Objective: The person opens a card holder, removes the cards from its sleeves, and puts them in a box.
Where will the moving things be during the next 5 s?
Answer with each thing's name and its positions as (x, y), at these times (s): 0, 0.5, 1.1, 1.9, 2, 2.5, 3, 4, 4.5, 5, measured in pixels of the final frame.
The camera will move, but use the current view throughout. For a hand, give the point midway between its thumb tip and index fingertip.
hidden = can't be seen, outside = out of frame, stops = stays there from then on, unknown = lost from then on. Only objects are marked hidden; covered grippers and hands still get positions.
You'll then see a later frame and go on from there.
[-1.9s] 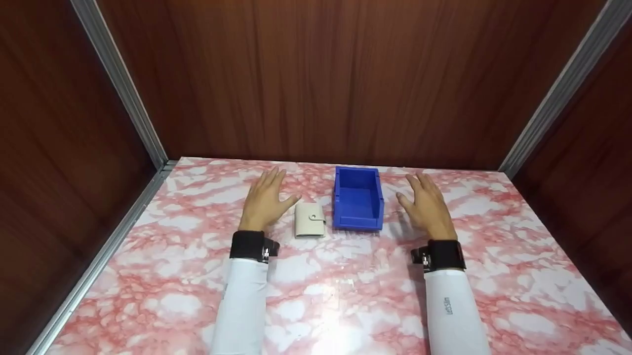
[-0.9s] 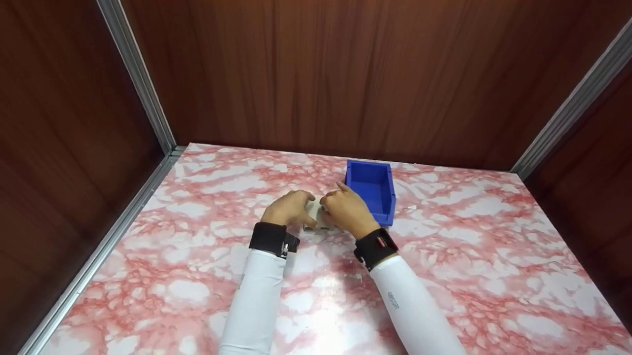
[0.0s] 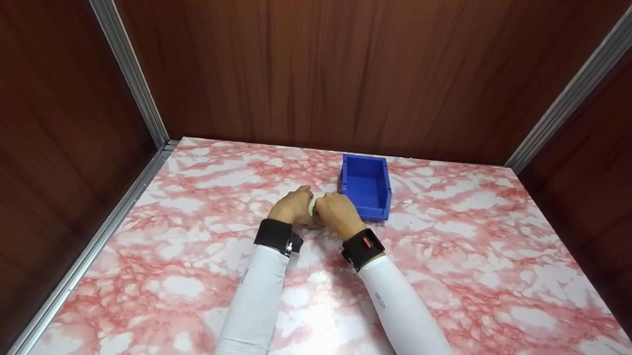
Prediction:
cream card holder: (314, 207) (312, 212) (315, 216) (337, 245) (341, 247) (350, 256) (358, 265) stops
left hand: (320, 211) (318, 219) (318, 224) (339, 247) (344, 249) (355, 263) (361, 269) (346, 258) stops
right hand: (324, 208) (321, 214) (321, 223) (340, 245) (345, 247) (361, 250) (367, 256) (362, 257) (364, 261) (365, 263)

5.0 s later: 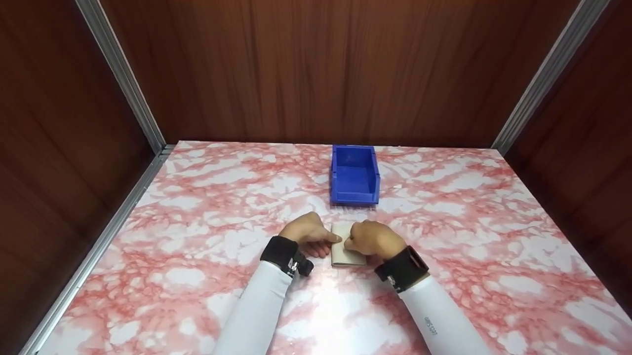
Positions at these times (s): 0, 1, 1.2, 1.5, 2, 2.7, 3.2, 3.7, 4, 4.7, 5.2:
left hand: (339, 242) (339, 242) (339, 242) (339, 242) (339, 240) (362, 233) (363, 234) (366, 231) (366, 232) (320, 227) (310, 235)
right hand: (357, 244) (381, 238) (392, 242) stops

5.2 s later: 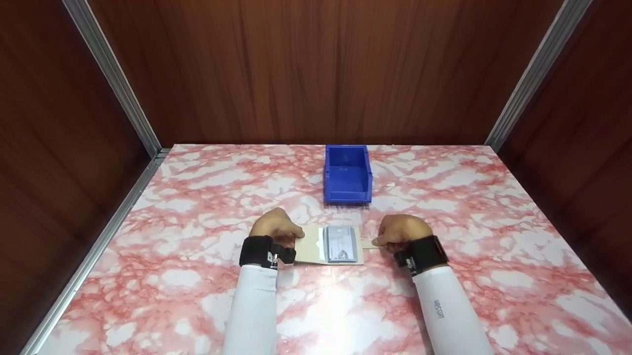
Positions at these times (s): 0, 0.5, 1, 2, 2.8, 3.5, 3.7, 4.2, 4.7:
left hand: (303, 235) (302, 235) (307, 233) (334, 235) stops
right hand: (386, 243) (386, 243) (386, 243) (385, 243) (355, 241) (353, 244) stops

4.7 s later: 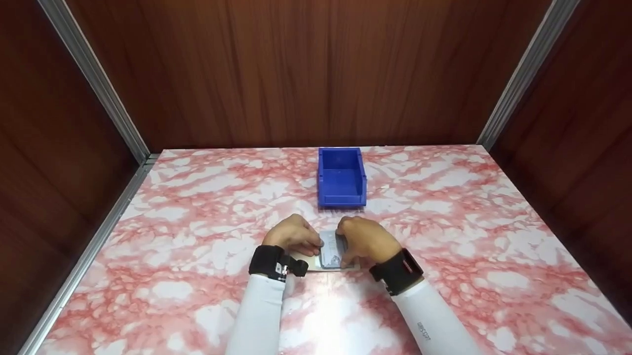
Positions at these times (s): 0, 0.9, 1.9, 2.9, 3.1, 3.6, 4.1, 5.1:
light blue-gray card: (334, 249) (333, 249) (330, 248) (329, 247) (329, 247) (327, 247) (327, 247) (318, 247)

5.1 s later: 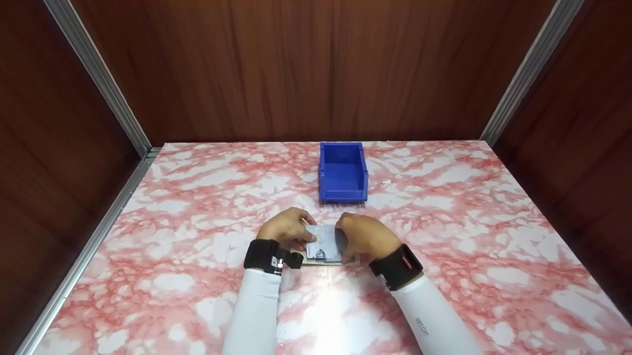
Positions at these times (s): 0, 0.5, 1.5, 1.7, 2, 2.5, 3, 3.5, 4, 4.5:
light blue-gray card: (319, 242) (320, 243) (294, 213) (298, 202) (320, 170) (342, 162) (347, 165) (344, 175) (341, 180) (341, 180)
left hand: (321, 232) (321, 231) (299, 203) (304, 191) (324, 165) (346, 152) (351, 153) (351, 156) (349, 154) (333, 190)

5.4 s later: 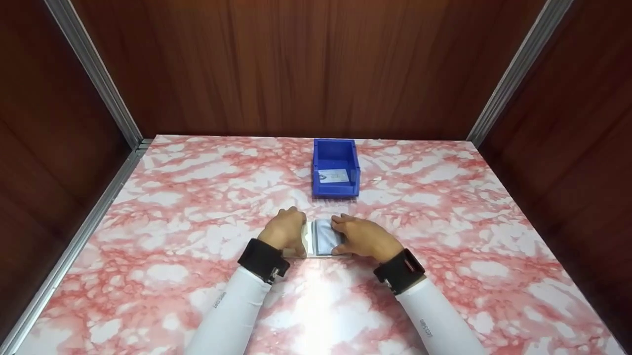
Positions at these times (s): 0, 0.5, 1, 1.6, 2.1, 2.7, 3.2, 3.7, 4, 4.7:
left hand: (310, 239) (308, 240) (308, 241) (307, 237) (303, 213) (296, 213) (310, 217) (319, 225) stops
right hand: (336, 235) (336, 236) (337, 241) (339, 221) (323, 217) (307, 241) (340, 229) (339, 235) stops

